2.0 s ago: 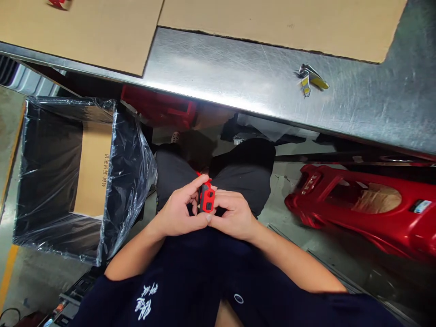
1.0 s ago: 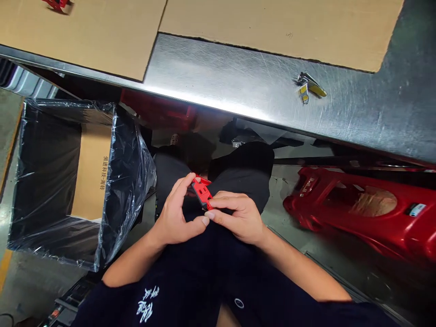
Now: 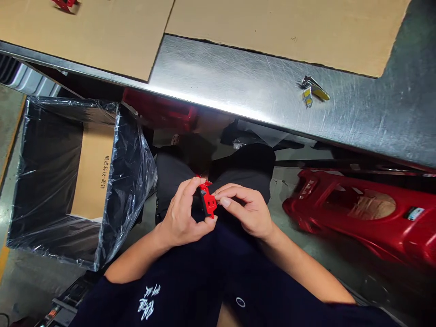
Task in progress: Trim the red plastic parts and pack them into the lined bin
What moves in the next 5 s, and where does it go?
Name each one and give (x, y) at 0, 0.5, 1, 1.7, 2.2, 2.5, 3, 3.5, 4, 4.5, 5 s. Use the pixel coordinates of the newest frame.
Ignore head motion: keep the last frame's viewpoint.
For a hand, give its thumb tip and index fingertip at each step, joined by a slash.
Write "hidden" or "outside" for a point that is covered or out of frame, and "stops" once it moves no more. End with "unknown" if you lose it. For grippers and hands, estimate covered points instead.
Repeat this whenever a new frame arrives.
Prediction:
red and black plastic frame: (208, 201) (214, 205) (212, 205) (205, 200) (194, 195) (207, 201) (216, 209) (215, 208) (213, 208) (190, 198) (198, 209)
yellow-handled metal clippers: (312, 89) (312, 89) (312, 89) (312, 89) (314, 92) (271, 163) (233, 220) (232, 220) (227, 221) (295, 110) (295, 96)
left hand: (209, 211)/(202, 177) (215, 216)/(193, 184) (218, 222)/(189, 175) (213, 217)/(203, 186) (208, 217)/(189, 173) (217, 223)/(205, 178) (218, 226)/(219, 185) (220, 228)/(219, 186) (218, 227)/(218, 187) (206, 224)/(188, 180) (214, 232)/(188, 194)
right hand: (220, 200)/(214, 201) (214, 209)/(216, 208) (219, 202)/(210, 203) (200, 210)/(200, 203) (308, 97)/(325, 87) (279, 170)/(278, 157) (233, 229)/(228, 227) (230, 229)/(226, 225) (230, 229)/(220, 225) (287, 128)/(293, 119) (204, 211)/(197, 213)

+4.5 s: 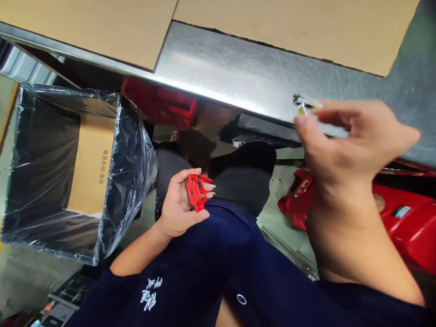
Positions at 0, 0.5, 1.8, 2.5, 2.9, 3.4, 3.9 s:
red and black plastic frame: (196, 193) (204, 204) (199, 197) (198, 195) (201, 195) (204, 193) (215, 189)
yellow-handled metal clippers: (305, 104) (303, 91) stops
left hand: (212, 218)/(194, 174) (219, 226)/(194, 188) (205, 222)/(197, 178) (208, 220)/(195, 176) (209, 220)/(195, 177) (207, 220)/(196, 179) (194, 206)/(200, 188)
right hand: (296, 123)/(301, 115) (209, 205)/(202, 208) (206, 202)/(201, 204) (204, 208)/(201, 200) (208, 207)/(205, 196) (210, 207)/(210, 192) (222, 195)/(216, 177)

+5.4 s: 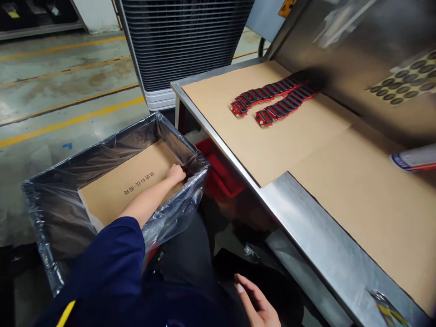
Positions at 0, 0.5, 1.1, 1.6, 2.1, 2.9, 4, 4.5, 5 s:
right hand: (238, 287)/(235, 276) outside outside outside/(278, 317) outside/(277, 319) outside outside outside outside

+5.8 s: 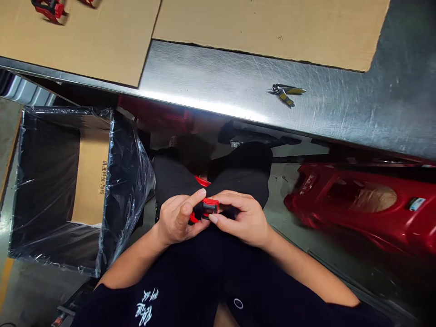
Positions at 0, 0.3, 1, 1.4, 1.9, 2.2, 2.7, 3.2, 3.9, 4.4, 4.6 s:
yellow-handled metal clippers: (285, 93) (285, 93) (285, 93) (285, 93) (285, 93) (286, 93) (238, 207) (226, 225) (227, 223) (221, 224) (217, 224)
left hand: (208, 214)/(189, 206) (216, 227)/(189, 202) (214, 230)/(195, 182) (211, 221)/(202, 186) (207, 219)/(203, 189) (212, 226)/(203, 189) (216, 233)/(206, 187) (216, 231)/(209, 191) (215, 229)/(210, 190) (213, 228)/(208, 190) (207, 221)/(205, 188)
right hand: (210, 216)/(205, 205) (215, 216)/(207, 205) (216, 204)/(206, 206) (212, 207)/(209, 202) (223, 184)/(220, 177) (280, 104)/(298, 84) (247, 217)/(243, 215) (228, 235)/(226, 232) (228, 233)/(224, 231) (230, 233)/(217, 228) (225, 234)/(212, 228)

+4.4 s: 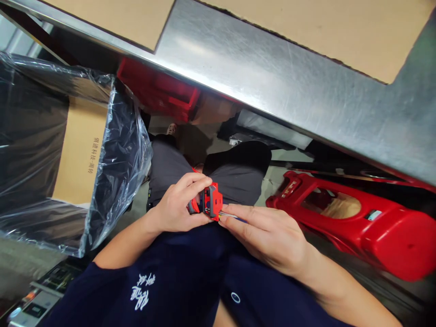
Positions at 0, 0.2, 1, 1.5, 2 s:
left hand: (215, 218)/(218, 180) (208, 211)/(214, 177) (212, 224)/(207, 174) (215, 224)/(218, 178) (215, 224)/(217, 178)
right hand: (236, 225)/(222, 219) (230, 225)/(217, 218) (226, 224)/(221, 222) (229, 227)/(227, 227) (227, 227)/(223, 226)

